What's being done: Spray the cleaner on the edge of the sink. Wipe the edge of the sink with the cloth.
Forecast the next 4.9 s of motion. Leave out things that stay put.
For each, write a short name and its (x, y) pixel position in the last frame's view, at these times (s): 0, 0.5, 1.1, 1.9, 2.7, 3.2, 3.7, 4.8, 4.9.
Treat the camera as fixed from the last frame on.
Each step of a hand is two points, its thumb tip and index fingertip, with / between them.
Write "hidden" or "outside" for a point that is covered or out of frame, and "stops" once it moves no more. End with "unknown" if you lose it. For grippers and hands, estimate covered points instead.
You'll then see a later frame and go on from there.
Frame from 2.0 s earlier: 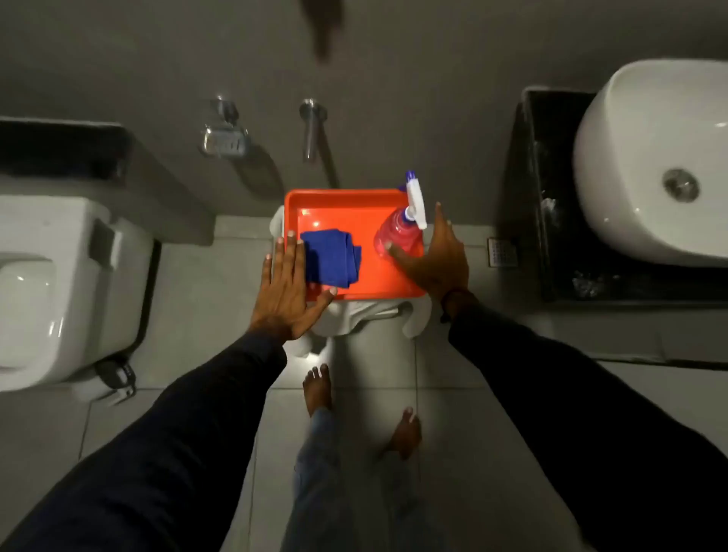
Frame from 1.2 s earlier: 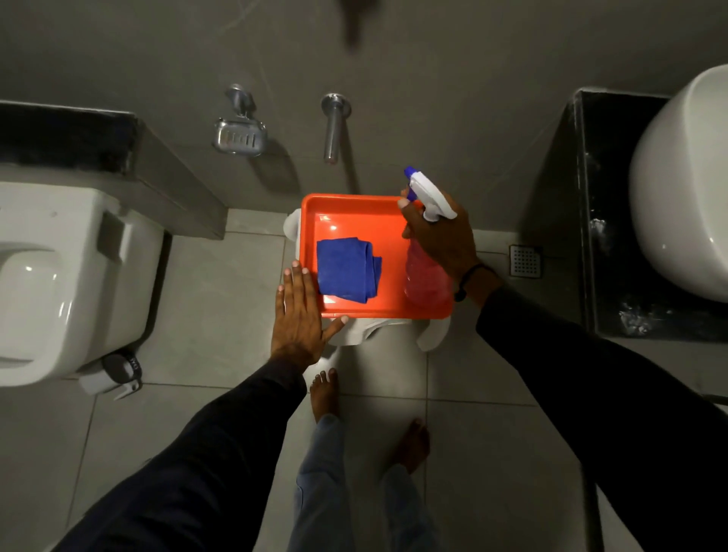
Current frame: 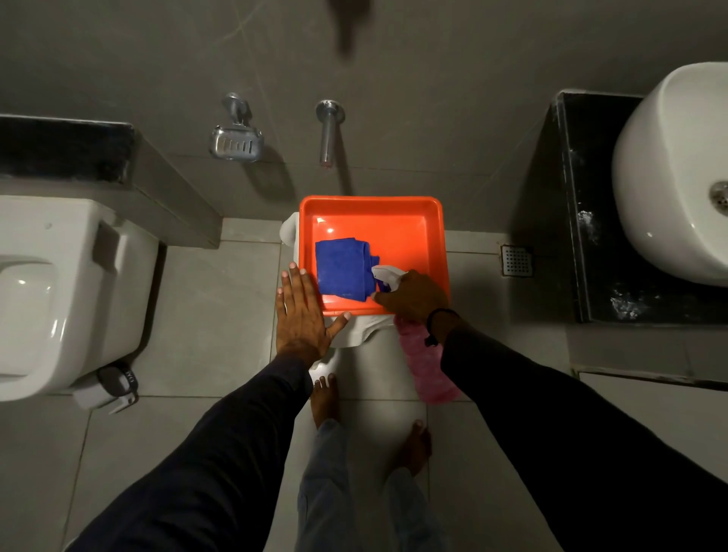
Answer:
pink spray bottle: (419, 339) (418, 340) (430, 307) (424, 252) stops
folded blue cloth: (346, 269) (346, 269) (346, 269) (346, 269) (346, 264) (351, 273) (423, 303) (614, 299) (614, 300)
left hand: (348, 313)/(302, 273) (349, 312)/(303, 273) (349, 312)/(303, 272) (349, 314)/(303, 273) (339, 290)/(323, 269) (333, 284)/(326, 280) (420, 328)/(428, 312) (612, 307)/(586, 300) (611, 306)/(586, 300)
right hand: (375, 295)/(375, 269) (372, 292)/(375, 267) (406, 242)/(424, 242) (418, 229)/(437, 223) (359, 283)/(374, 285) (365, 286)/(373, 295) (451, 327)/(454, 317) (650, 313)/(660, 304) (651, 312)/(661, 305)

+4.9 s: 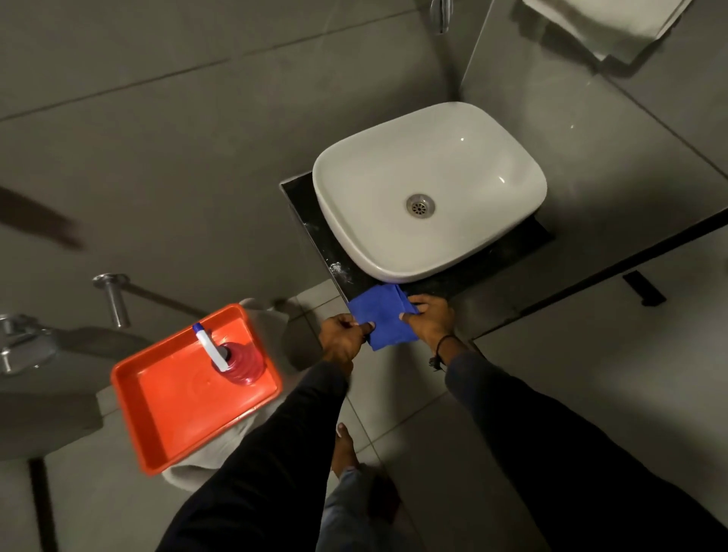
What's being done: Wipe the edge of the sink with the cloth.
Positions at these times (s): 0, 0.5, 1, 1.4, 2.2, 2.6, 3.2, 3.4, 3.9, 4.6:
folded blue cloth: (383, 316) (392, 314) (391, 312) (390, 317) (354, 289) (344, 276) (319, 239) (306, 216) (314, 232) (297, 192)
left hand: (372, 329)/(361, 330) (377, 329)/(367, 320) (407, 318)/(383, 293) (404, 332)/(382, 307) (366, 303)/(347, 277) (353, 290)/(336, 262) (327, 252)/(315, 225) (314, 228)/(302, 204) (324, 247)/(312, 222) (305, 204)/(292, 184)
right hand: (400, 317)/(410, 304) (431, 273)/(437, 279) (423, 258)/(423, 223) (421, 258)/(421, 223) (393, 238)/(401, 202) (391, 240)/(401, 203) stops

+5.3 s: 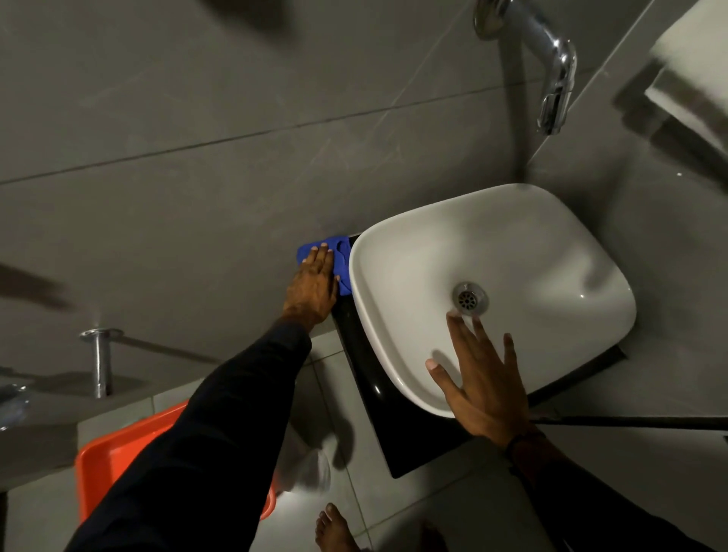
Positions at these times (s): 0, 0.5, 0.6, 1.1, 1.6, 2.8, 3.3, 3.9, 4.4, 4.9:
folded blue cloth: (326, 264) (339, 311) (345, 332) (396, 438) (413, 479) (410, 463) (493, 436) (443, 455) (503, 424) (553, 406)
left hand: (335, 275)/(324, 248) (352, 334)/(342, 303) (357, 352)/(346, 319) (406, 466)/(392, 422) (415, 491)/(403, 444) (404, 420)/(405, 365) (411, 417)/(410, 363) (409, 417)/(408, 362) (417, 419)/(405, 362) (463, 425)/(442, 370)
right hand: (433, 361)/(455, 312) (432, 362)/(454, 314) (432, 361)/(453, 314) (441, 374)/(459, 326) (453, 505)/(443, 455) (368, 497)/(385, 438) (466, 457)/(485, 415) (427, 474)/(430, 431) (493, 443)/(493, 405) (542, 423)/(541, 385)

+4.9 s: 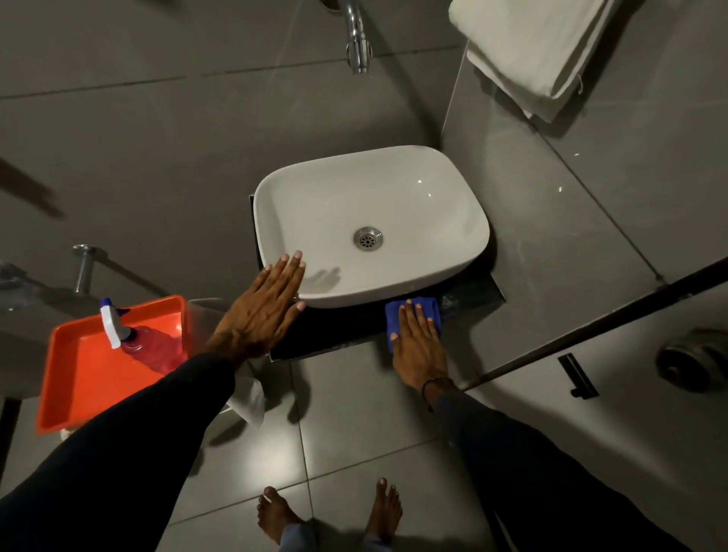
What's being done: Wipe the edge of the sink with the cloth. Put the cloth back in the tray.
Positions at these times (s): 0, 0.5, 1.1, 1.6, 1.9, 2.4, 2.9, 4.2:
folded blue cloth: (413, 321) (440, 314) (456, 308) (395, 325) (486, 299) (374, 334) (301, 354) (80, 412)
left hand: (301, 299)/(297, 262) (331, 298)/(321, 261) (332, 298)/(321, 261) (333, 299)/(320, 261) (333, 300)/(320, 260) (326, 301)/(309, 262) (278, 368)/(275, 377) (53, 427)/(70, 419)
right hand: (399, 332)/(408, 305) (428, 324)/(436, 297) (441, 321)/(452, 292) (387, 348)/(400, 311) (468, 309)/(488, 285) (355, 357)/(361, 319) (309, 362)/(294, 327) (91, 410)/(83, 410)

